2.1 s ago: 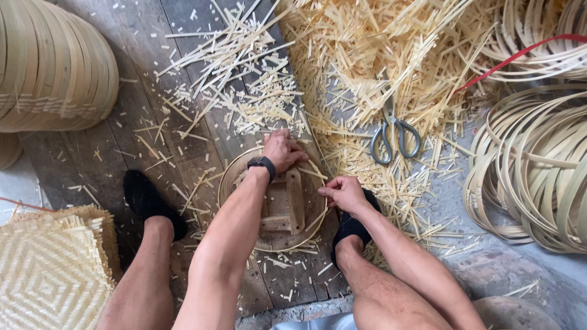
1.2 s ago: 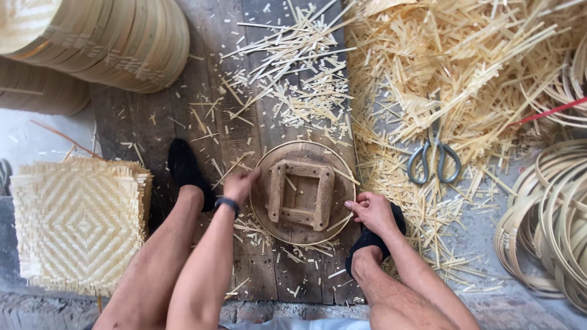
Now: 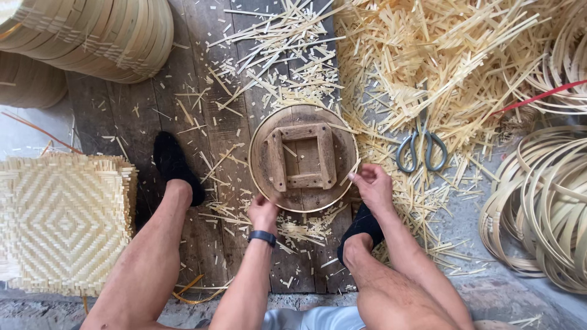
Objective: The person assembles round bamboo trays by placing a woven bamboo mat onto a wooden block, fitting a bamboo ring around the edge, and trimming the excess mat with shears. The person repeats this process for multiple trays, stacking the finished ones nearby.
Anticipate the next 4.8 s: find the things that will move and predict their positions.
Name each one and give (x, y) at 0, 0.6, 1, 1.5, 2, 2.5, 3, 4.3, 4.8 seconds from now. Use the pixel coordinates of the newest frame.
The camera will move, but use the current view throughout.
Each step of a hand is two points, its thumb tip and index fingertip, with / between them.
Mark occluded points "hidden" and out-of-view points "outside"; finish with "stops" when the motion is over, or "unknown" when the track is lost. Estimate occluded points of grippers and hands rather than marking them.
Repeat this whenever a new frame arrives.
round wooden block: (304, 158) (313, 157) (330, 173) (354, 193) (266, 188) stops
round woven bamboo tray: (304, 158) (300, 141) (333, 165) (250, 127) (276, 143) (300, 143) (315, 117) outside outside
left hand: (277, 193)/(265, 193) (286, 184)/(264, 172) (358, 221)/(341, 181) (200, 128)/(190, 116) (208, 121)/(218, 130) (344, 155)/(333, 137) (270, 175)/(285, 162) (35, 39)/outside (136, 233)/(127, 231)
right hand: (351, 176)/(362, 168) (317, 142)/(309, 128) (373, 165)/(346, 155) (385, 172)/(367, 159) (366, 183)/(349, 190) (368, 192)/(368, 191) (370, 190)/(369, 189) (378, 189)/(380, 190) (378, 189)/(380, 190)

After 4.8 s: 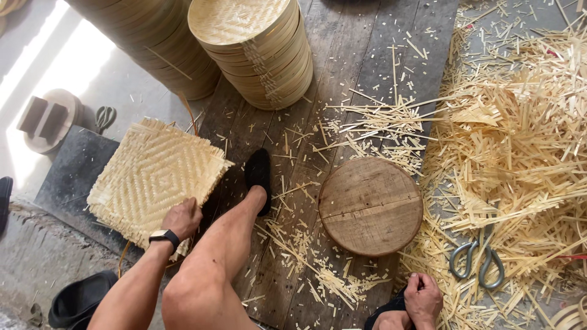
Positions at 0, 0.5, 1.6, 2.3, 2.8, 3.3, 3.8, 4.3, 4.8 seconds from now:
woven bamboo mat: (158, 183) (148, 167) (369, 212) (372, 206) (387, 207) (370, 207) (380, 199) (379, 211) (379, 211)
left hand: (200, 208)/(193, 203) (163, 178)/(165, 162) (320, 201)/(315, 200) (322, 200)/(316, 198) (335, 212)/(332, 217) (323, 201)/(316, 196) (366, 241)/(358, 194) (366, 248)/(361, 204) (371, 249)/(367, 205)
right hand: (414, 275)/(414, 277) (416, 273)/(416, 275) (409, 240)/(414, 241) (361, 236)/(370, 210) (363, 237)/(373, 213) (359, 238)/(368, 212) (451, 228)/(469, 214) outside outside

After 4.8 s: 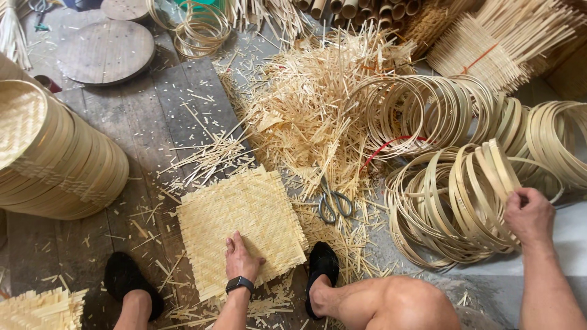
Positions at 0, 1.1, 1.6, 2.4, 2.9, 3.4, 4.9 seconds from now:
bamboo ring: (518, 183) (253, 166) (251, 162) (306, 250) (241, 186) (255, 207) (237, 222)
left hand: (262, 259)/(234, 230) (163, 192)/(181, 198) (166, 207)/(192, 197) (208, 199)/(233, 234) (145, 208)/(169, 219) (166, 200)/(172, 218) (193, 248)/(186, 245)
right hand: (513, 193)/(517, 195) (311, 120)/(299, 109) (300, 129)/(292, 122) (234, 219)/(258, 209) (286, 135)/(276, 126) (293, 160)/(282, 156) (270, 201)/(272, 196)

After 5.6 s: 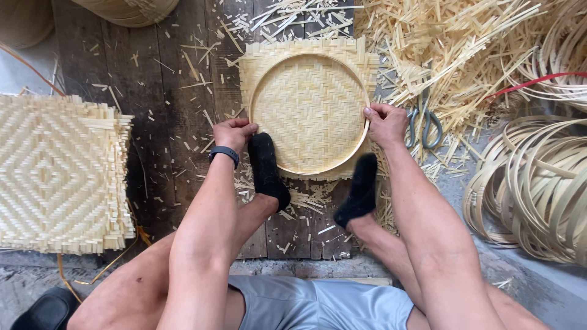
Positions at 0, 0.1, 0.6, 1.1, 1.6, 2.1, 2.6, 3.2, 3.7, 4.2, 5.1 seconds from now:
round wooden block: hidden hidden hidden hidden hidden hidden hidden hidden hidden (310, 78) (326, 132)
woven bamboo mat: (308, 112) (308, 112) (317, 112) (313, 112) (312, 125) (312, 127) (314, 134) (311, 113) (306, 132) (306, 103) (324, 133)
bamboo ring: (309, 114) (309, 115) (319, 120) (313, 120) (311, 128) (311, 129) (314, 136) (311, 114) (306, 134) (306, 107) (324, 133)
left hand: (254, 126)/(249, 122) (256, 126)/(251, 122) (320, 54)/(317, 43) (311, 54)/(308, 58) (312, 59)/(301, 73) (307, 56)/(293, 57) (260, 86)/(266, 118) (241, 91)/(241, 102) (237, 121)/(244, 129) (222, 92)/(239, 85) (303, 142)/(290, 113)
right hand: (366, 111)/(370, 107) (366, 111)/(370, 108) (288, 176)/(288, 138) (319, 73)/(321, 57) (349, 67)/(346, 76) (346, 52)/(350, 60) (275, 70)/(303, 85) (434, 99)/(447, 93) (364, 144)/(367, 143) (409, 100)/(385, 102) (336, 137)/(344, 107)

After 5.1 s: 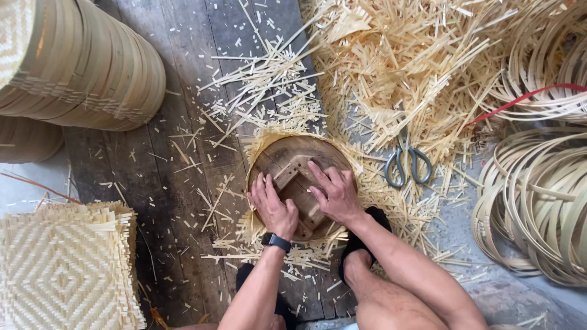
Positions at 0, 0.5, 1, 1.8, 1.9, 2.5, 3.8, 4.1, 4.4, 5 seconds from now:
round wooden block: (302, 187) (300, 194) (299, 181) (301, 184) (301, 184) (302, 187) (302, 194) (299, 195) (295, 196) (292, 194)
woven bamboo mat: (302, 187) (300, 194) (299, 182) (301, 184) (301, 184) (302, 187) (302, 194) (299, 195) (295, 196) (292, 194)
bamboo ring: (302, 187) (300, 194) (299, 182) (301, 184) (301, 184) (302, 187) (302, 194) (299, 195) (295, 196) (292, 194)
large metal shears: (405, 150) (399, 157) (378, 188) (370, 168) (369, 165) (345, 152) (347, 161) (353, 164) (347, 162) (352, 170)
left hand: (284, 199)/(266, 174) (331, 184)/(290, 165) (329, 194)/(313, 162) (321, 208)/(323, 172) (320, 209)/(324, 174) (307, 221)/(326, 189) (329, 221)/(313, 182) (317, 231)/(313, 189) (305, 233)/(309, 193) (322, 210)/(298, 174)
right hand: (312, 191)/(312, 163) (396, 182)/(414, 167) (377, 203)/(391, 195) (379, 174)/(391, 175) (372, 172)/(386, 164) (366, 164)/(371, 151) (362, 171)/(372, 160) (364, 171)/(376, 163) (368, 166)/(370, 163) (370, 177)/(375, 170)

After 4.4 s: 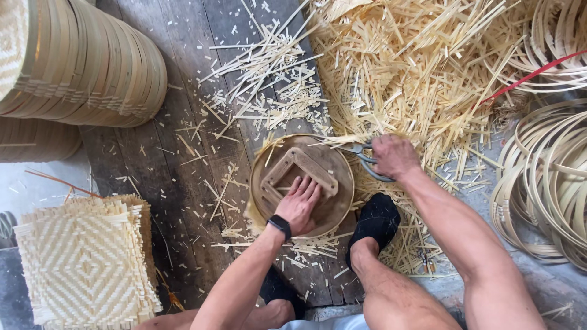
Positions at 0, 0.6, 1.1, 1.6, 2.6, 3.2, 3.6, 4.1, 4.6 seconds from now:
large metal shears: (358, 149) (362, 158) (360, 156) (371, 156) (365, 147) (340, 137) (344, 139) (399, 119) (406, 140)
left hand: (313, 222)/(316, 183) (329, 200)/(304, 163) (318, 212)/(312, 171) (328, 186)/(291, 167) (332, 209)/(313, 169) (321, 225)/(316, 179) (302, 233)/(318, 192) (310, 181)/(307, 180) (320, 145)/(316, 139)
right hand: (380, 153)/(383, 150) (383, 165)/(388, 157) (375, 166)/(381, 153) (393, 158)/(388, 153) (390, 144)/(385, 138) (360, 148)/(367, 133) (368, 157)/(378, 138) (390, 144)/(415, 136) (345, 185)/(350, 183)

